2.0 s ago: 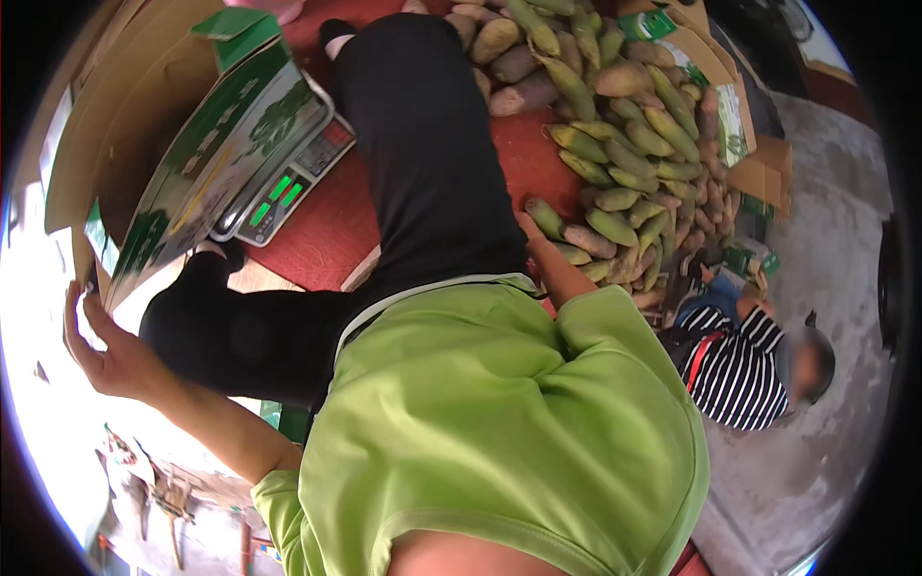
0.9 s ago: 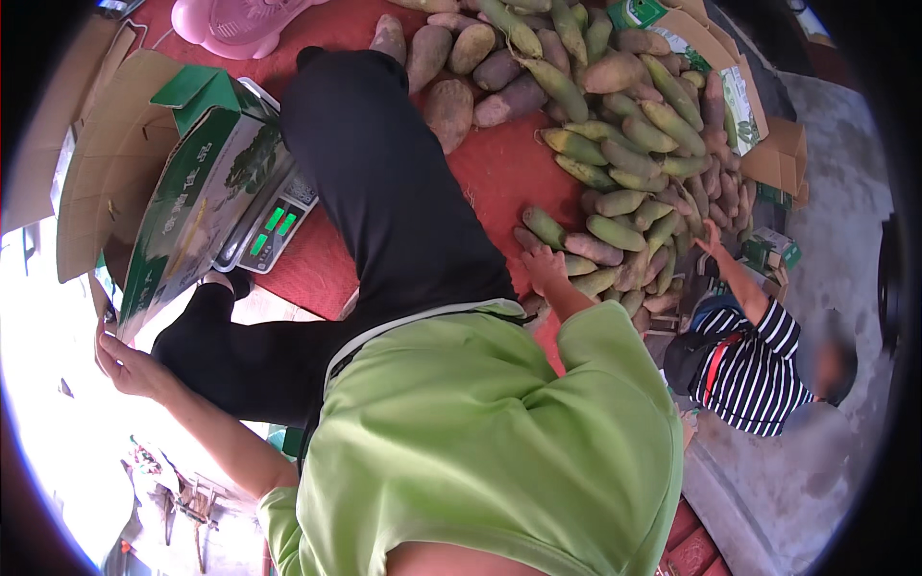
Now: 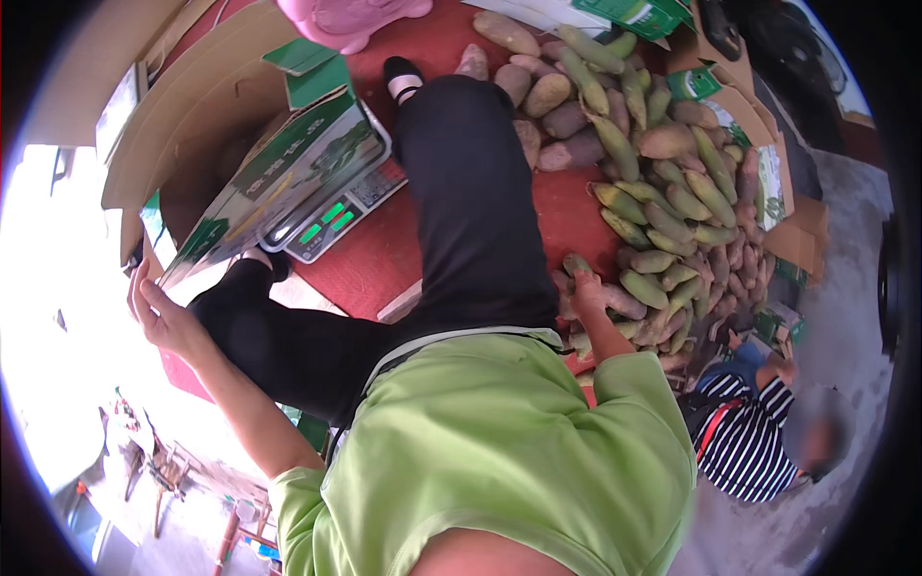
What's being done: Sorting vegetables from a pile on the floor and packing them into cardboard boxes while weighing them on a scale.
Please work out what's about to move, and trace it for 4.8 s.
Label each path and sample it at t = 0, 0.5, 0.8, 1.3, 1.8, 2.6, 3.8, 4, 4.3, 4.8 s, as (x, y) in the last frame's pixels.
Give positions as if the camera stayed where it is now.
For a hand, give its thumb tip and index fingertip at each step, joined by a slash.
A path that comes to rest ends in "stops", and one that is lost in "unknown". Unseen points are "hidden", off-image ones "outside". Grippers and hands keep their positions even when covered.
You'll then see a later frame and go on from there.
green and white cardboard produce box: (238, 158) (238, 158) (238, 158) (238, 158) (238, 158) (238, 158) (259, 125) (266, 122) (270, 113) (257, 130)
green and white cardboard produce box: hidden hidden hidden hidden hidden hidden (310, 471) (320, 466) (327, 460) (347, 461)
green radish with thin root: (578, 268) (588, 242) (569, 205) (577, 211) (610, 106) (573, 245) stops
left hand: (142, 283)/(144, 263) (141, 285)/(143, 267) (135, 291)/(139, 269) (139, 277)/(144, 260) (143, 280)/(149, 263) (126, 295)/(131, 271) (320, 346)/(315, 347) (338, 351)/(330, 350) (347, 359)/(335, 354) (394, 371)/(394, 369)
right hand: (573, 293)/(575, 273) (580, 251)/(594, 229) (568, 213)/(588, 192) (564, 218)/(579, 198) (632, 125)/(657, 105) (617, 176)/(621, 169) (385, 15)/(382, 25) (388, 13)/(383, 24) (395, 11)/(387, 20) (380, 33)/(369, 38)

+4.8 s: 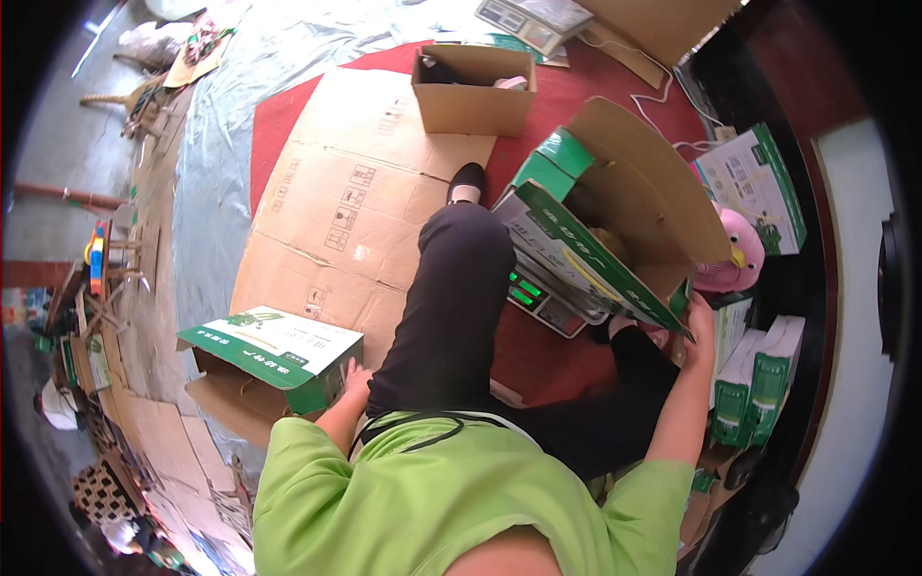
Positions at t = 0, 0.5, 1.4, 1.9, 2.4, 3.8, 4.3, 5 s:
green and white cardboard produce box: (612, 223) (611, 217) (614, 206) (470, 103) (287, 208) (259, 293) stops
green and white cardboard produce box: (271, 369) (243, 369) (243, 369) (243, 369) (243, 369) hidden hidden hidden
metal scale tray: (559, 288) (559, 288) (559, 288) (559, 288) (559, 288) (559, 288) (559, 288) (588, 256)
left hand: (380, 377)/(376, 374) (463, 158)/(465, 161) (511, 125)/(523, 147) (325, 69)/(357, 86) (186, 217)/(207, 222) (423, 147)/(440, 145) (585, 281)/(598, 278) (541, 263)/(544, 253)
right hand: (685, 295)/(678, 284) (679, 288)/(674, 280) (690, 280)/(688, 267) (678, 137)/(668, 122) (392, 205)/(395, 197) (716, 371)/(717, 362) (661, 409)/(666, 407) (738, 409)/(742, 416)

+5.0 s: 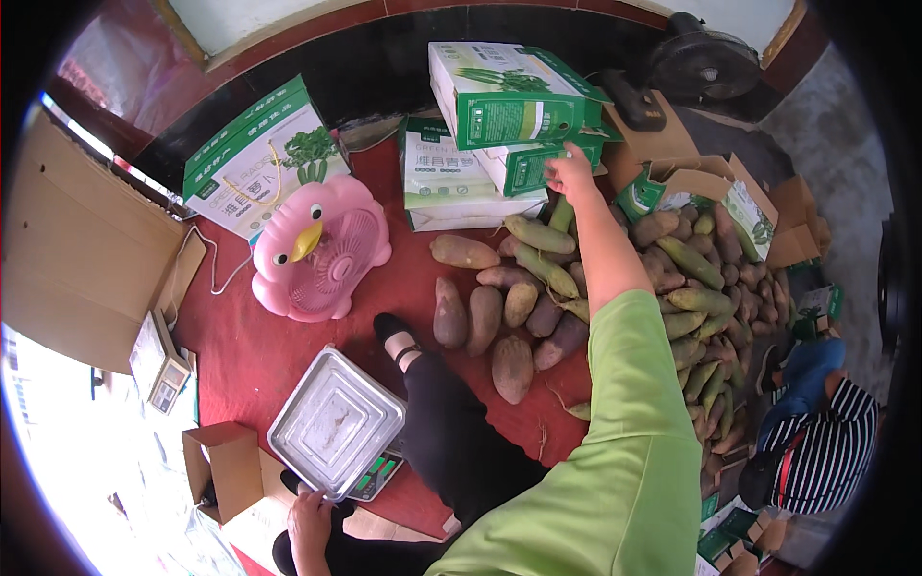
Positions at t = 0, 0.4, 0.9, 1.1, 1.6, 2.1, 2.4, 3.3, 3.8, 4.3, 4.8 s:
green and white cardboard box with yellow handles: (511, 95) (513, 93) (531, 115) (557, 152) (593, 212) (388, 264) (206, 406) (282, 466) (287, 481) (285, 458) (286, 456)
metal scale tray: (336, 423) (337, 418) (336, 422) (335, 427) (331, 428) (331, 434) (367, 439) stops
green radish with thin root: (581, 412) (581, 412) (581, 412) (581, 412) (581, 412) (581, 412) (581, 412) (581, 412) (581, 412) (581, 412) (612, 417)
left hand: (329, 505)/(323, 496) (334, 510)/(327, 497) (335, 509)/(329, 497) (337, 510)/(331, 499) (337, 520)/(328, 506) (318, 529)/(303, 515) (269, 543)/(220, 553) (303, 538)/(299, 535) (307, 528)/(303, 523) (285, 537)/(262, 522) (300, 543)/(287, 521)
right hand: (548, 162)/(563, 145) (545, 136)/(564, 126) (552, 172)/(561, 170) (596, 219)/(608, 215) (648, 256)/(660, 223) (616, 364)/(615, 350) (363, 437)/(328, 445) (348, 386)/(341, 369) (332, 402)/(318, 383) (593, 346)/(592, 339) (569, 411)/(568, 400)

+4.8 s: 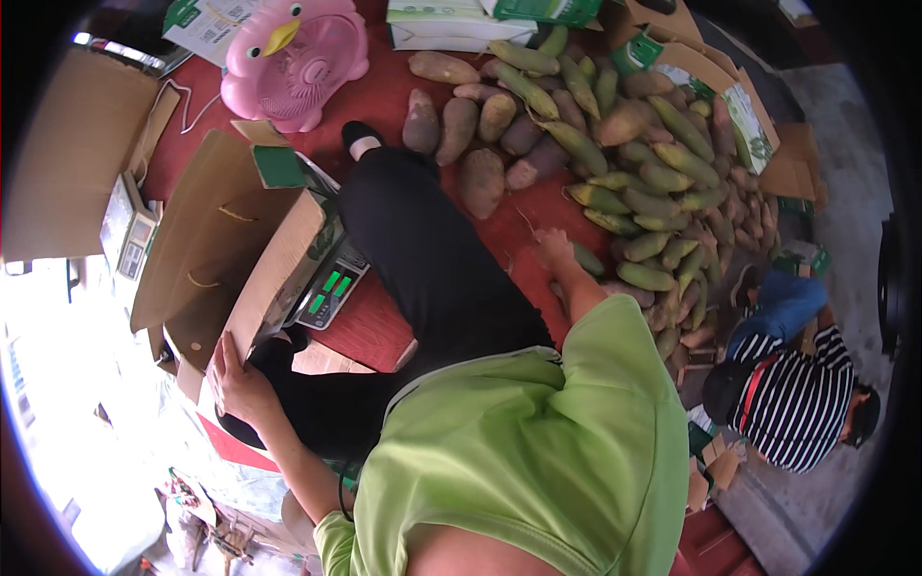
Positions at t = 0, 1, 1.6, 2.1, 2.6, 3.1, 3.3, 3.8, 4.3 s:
green and white cardboard box with yellow handles: (230, 259) (230, 257) (231, 278) (224, 284) (221, 271) (236, 256) (236, 253) (237, 267) (234, 265)
green radish with thin root: (583, 258) (581, 195) (418, 63) (228, 226) hidden hidden hidden hidden (298, 220)
left hand: (237, 365)/(224, 337) (241, 351)/(226, 325) (249, 347)/(234, 326) (250, 346)/(236, 327) (248, 353)/(233, 328) (242, 357)/(228, 333) (243, 362)/(228, 335) stops
right hand: (538, 247)/(537, 236) (575, 207)/(578, 199) outside (163, 211)/(146, 205) (217, 275)/(204, 273) (480, 98)/(480, 92) (528, 134)/(529, 130) (524, 143)/(525, 131) (539, 159)/(537, 152)

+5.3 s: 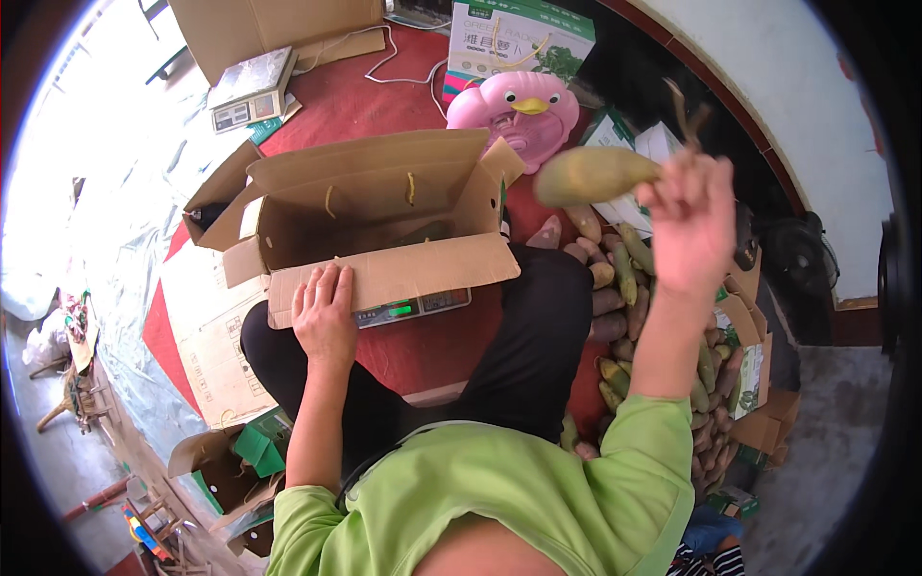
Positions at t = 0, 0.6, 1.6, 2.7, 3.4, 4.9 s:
green and white cardboard box with yellow handles: (372, 223) (376, 221) (390, 221) (386, 226) (376, 228) (389, 225)
yellow-green radish with long root: (594, 176) (360, 233) hidden hidden hidden hidden
thick green radish: (569, 431) (569, 431) (569, 431) (572, 432) (677, 226) (460, 210)
right hand: (714, 165)/(694, 201) (324, 198)/(337, 196) (577, 409)/(577, 408) (574, 418)/(579, 408) (703, 272)/(735, 248) (556, 434)/(559, 431)

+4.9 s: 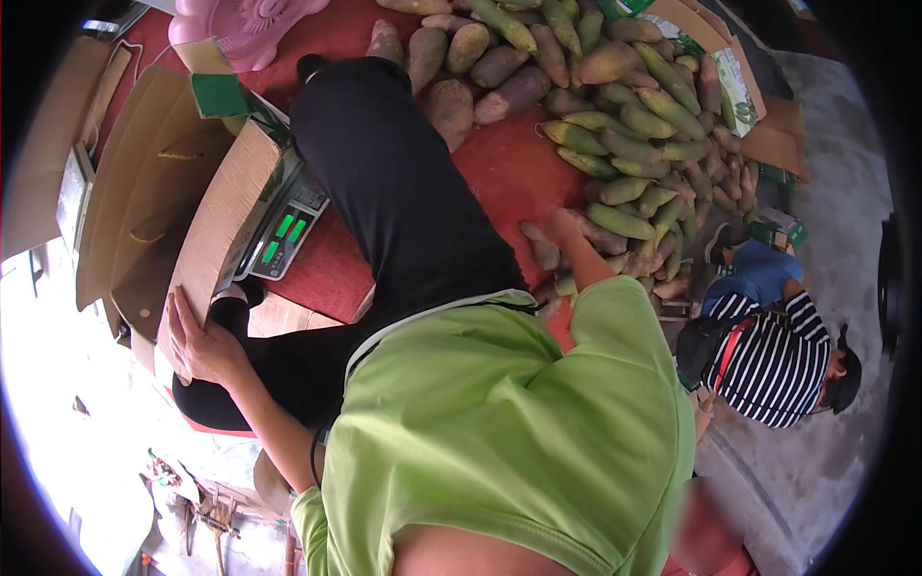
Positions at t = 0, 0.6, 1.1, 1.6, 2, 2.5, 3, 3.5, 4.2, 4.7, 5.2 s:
brownish sweet potato: (540, 246) (533, 235) (518, 215) (369, 40) (126, 201) hidden hidden hidden hidden hidden hidden
slender green radish: (503, 23) (503, 23) (503, 23) (503, 23) (503, 23) (503, 23) (503, 23) (503, 23) (503, 23) (491, 22) (509, 59)
right hand: (544, 229)/(547, 223) (531, 250)/(526, 236) (530, 228)/(523, 216) (490, 45)/(478, 23) (163, 198)/(134, 174) (457, 47)/(451, 37) (503, 194)/(504, 192) (505, 159)/(506, 157) (512, 52)/(532, 33) (486, 45)/(515, 39) (527, 75)/(523, 81)

